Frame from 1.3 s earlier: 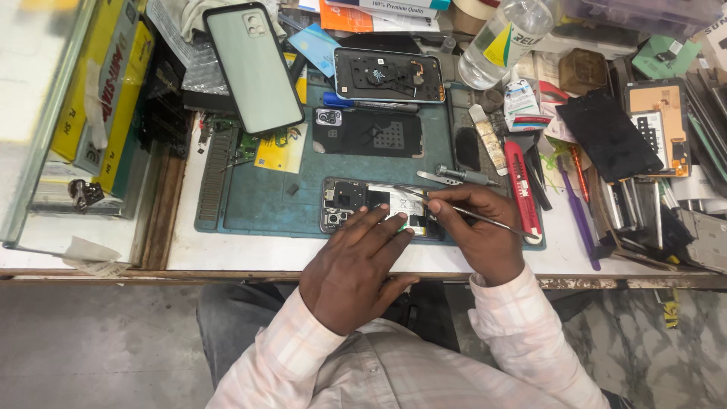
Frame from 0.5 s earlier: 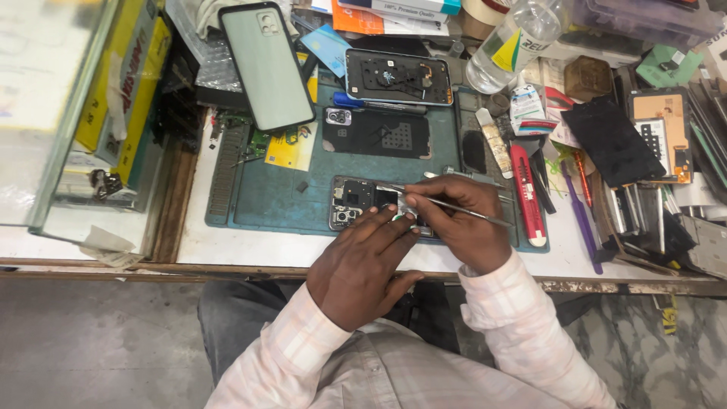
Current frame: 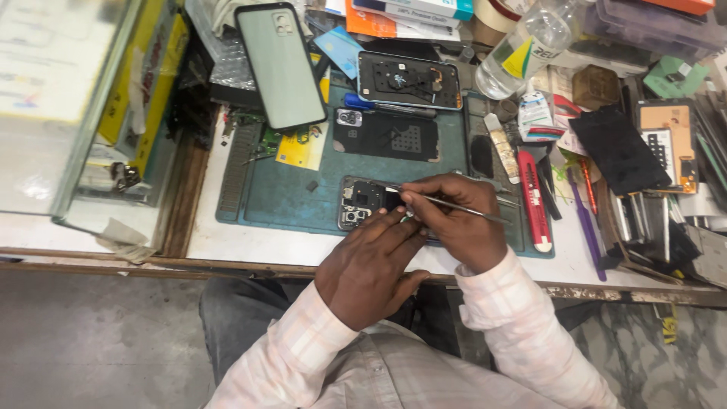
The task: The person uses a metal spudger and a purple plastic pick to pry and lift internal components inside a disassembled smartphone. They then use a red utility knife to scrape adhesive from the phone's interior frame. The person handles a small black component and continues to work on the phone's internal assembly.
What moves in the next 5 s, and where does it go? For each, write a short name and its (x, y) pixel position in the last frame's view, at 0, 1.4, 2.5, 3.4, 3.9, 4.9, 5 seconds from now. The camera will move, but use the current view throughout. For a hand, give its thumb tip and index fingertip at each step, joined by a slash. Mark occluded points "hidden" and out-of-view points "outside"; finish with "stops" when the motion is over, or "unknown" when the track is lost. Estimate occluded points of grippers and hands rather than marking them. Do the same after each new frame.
metal spudger: (448, 204) (438, 199) (430, 197) (455, 221) (459, 250) (421, 163) (418, 163)
left hand: (423, 278)/(423, 234) (420, 276)/(422, 231) (417, 275)/(418, 238) (375, 232)/(349, 201) (387, 244)/(381, 227) (416, 283)/(410, 252) (416, 280)/(410, 247)
right hand: (410, 201)/(408, 192) (399, 197)/(398, 188) (385, 195)/(384, 185) (424, 222)/(425, 213) (439, 261)/(441, 249) (386, 169)/(384, 168) (383, 171)/(382, 167)

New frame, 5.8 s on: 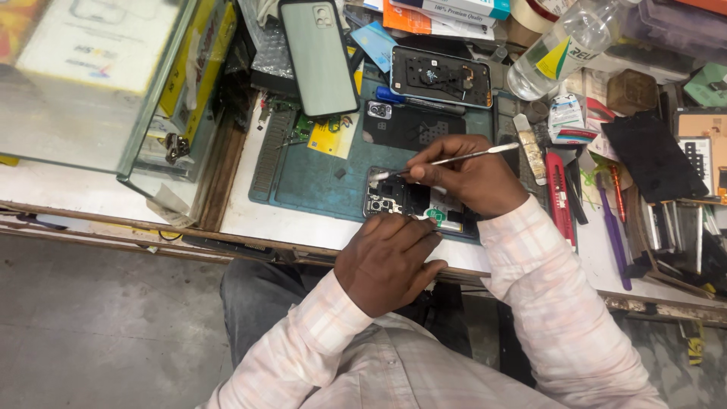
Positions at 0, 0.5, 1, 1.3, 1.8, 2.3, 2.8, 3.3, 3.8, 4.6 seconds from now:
left hand: (442, 267)/(437, 237) (440, 283)/(439, 226) stops

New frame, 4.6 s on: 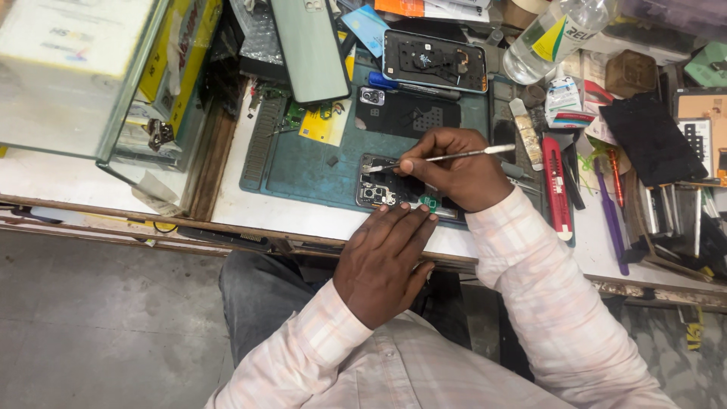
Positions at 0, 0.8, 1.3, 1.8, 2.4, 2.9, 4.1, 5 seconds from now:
metal spudger: (440, 158) (439, 166) (438, 170) (440, 169) (437, 179) (439, 181) stops
right hand: (407, 166)/(412, 165) (404, 177)/(407, 176) (402, 182)/(404, 177) (401, 179)/(404, 177) (402, 188)/(401, 183) (401, 196)/(404, 191) stops

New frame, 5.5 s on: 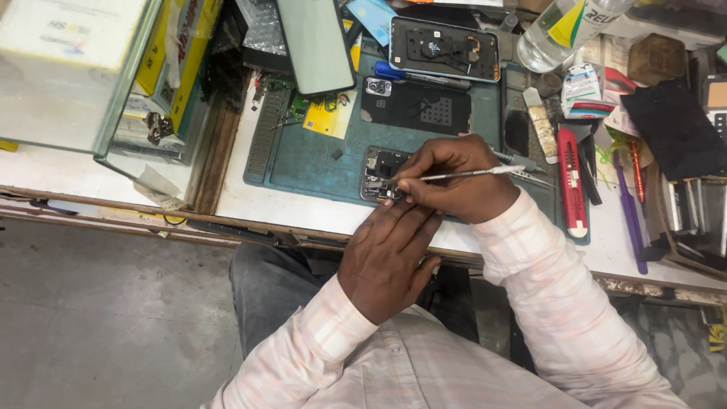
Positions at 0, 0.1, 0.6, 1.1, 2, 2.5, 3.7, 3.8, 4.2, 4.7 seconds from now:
metal spudger: (446, 175) (447, 178) (442, 193) (460, 204) (530, 279) (534, 263) (510, 238) stops
left hand: (435, 260)/(438, 211) (435, 262)/(437, 211) (437, 261)/(435, 215) (436, 264)/(436, 214) (416, 251)/(390, 259) (441, 206)/(433, 150) (437, 208)/(428, 163) stops
right hand: (406, 186)/(409, 182) (408, 186)/(409, 184) (406, 192)/(412, 185) (427, 197)/(427, 187) (495, 269)/(499, 255) (510, 242)/(520, 228) (495, 211)/(505, 206) stops

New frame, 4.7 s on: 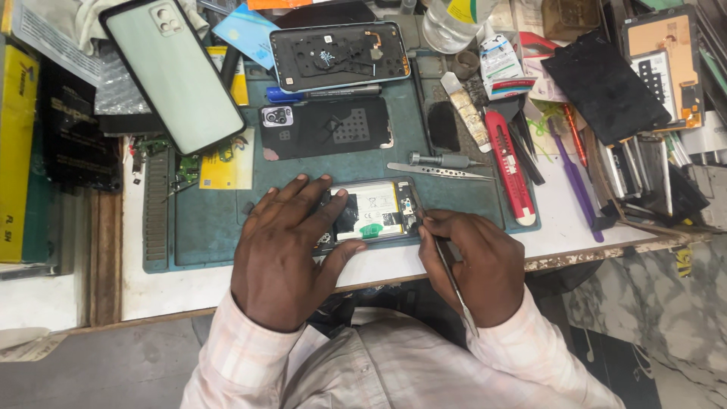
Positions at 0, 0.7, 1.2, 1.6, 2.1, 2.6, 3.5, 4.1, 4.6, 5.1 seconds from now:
metal spudger: (445, 261) (446, 259) (446, 256) (455, 247) (470, 222) (469, 220) (474, 217) (440, 209) (430, 202) (415, 205)
left hand: (360, 247)/(340, 199) (361, 248)/(340, 198) (361, 249)/(340, 200) (361, 248)/(340, 198) (360, 249)/(342, 200) (361, 248)/(345, 198) (362, 248)/(344, 199) (357, 256)/(322, 206) (353, 253)/(317, 208) (352, 255)/(316, 211)
right hand: (425, 232)/(435, 226) (424, 229)/(436, 225) (425, 226)/(433, 220) (428, 225)/(435, 216) (429, 216)/(427, 204) (431, 213)/(426, 201) (429, 211)/(427, 197) (400, 207)/(396, 196) (390, 204)/(385, 193) (368, 206)/(365, 196)

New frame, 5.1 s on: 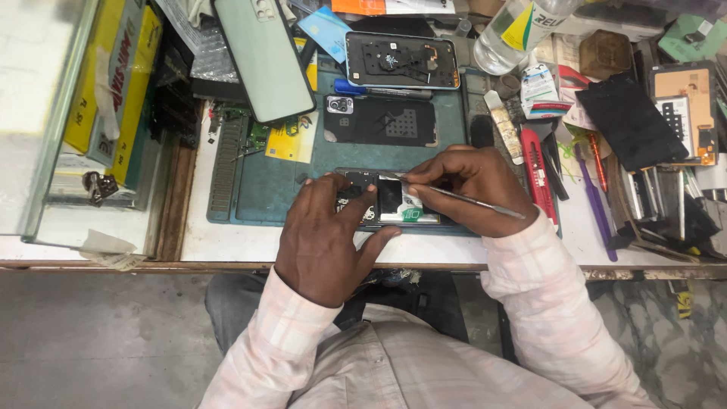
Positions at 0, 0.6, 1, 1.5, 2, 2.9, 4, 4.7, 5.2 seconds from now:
metal spudger: (457, 197) (453, 188) (420, 188) (407, 190) (410, 191) (401, 196) (421, 186) (485, 262) (511, 258)
left hand: (396, 233)/(371, 190) (391, 232)/(368, 190) (391, 230)/(367, 190) (388, 233)/(366, 190) (389, 236)/(365, 194) (388, 235)/(365, 193) (384, 237)/(359, 196) (350, 226)/(345, 228) (349, 228)/(343, 209)
right hand: (415, 193)/(413, 185) (415, 189)/(411, 179) (388, 193)/(386, 179) (374, 189)/(369, 182) (377, 190)/(375, 185) (366, 196)/(369, 187) (383, 184)/(389, 179) (430, 249)/(431, 240) (476, 244)/(484, 229)

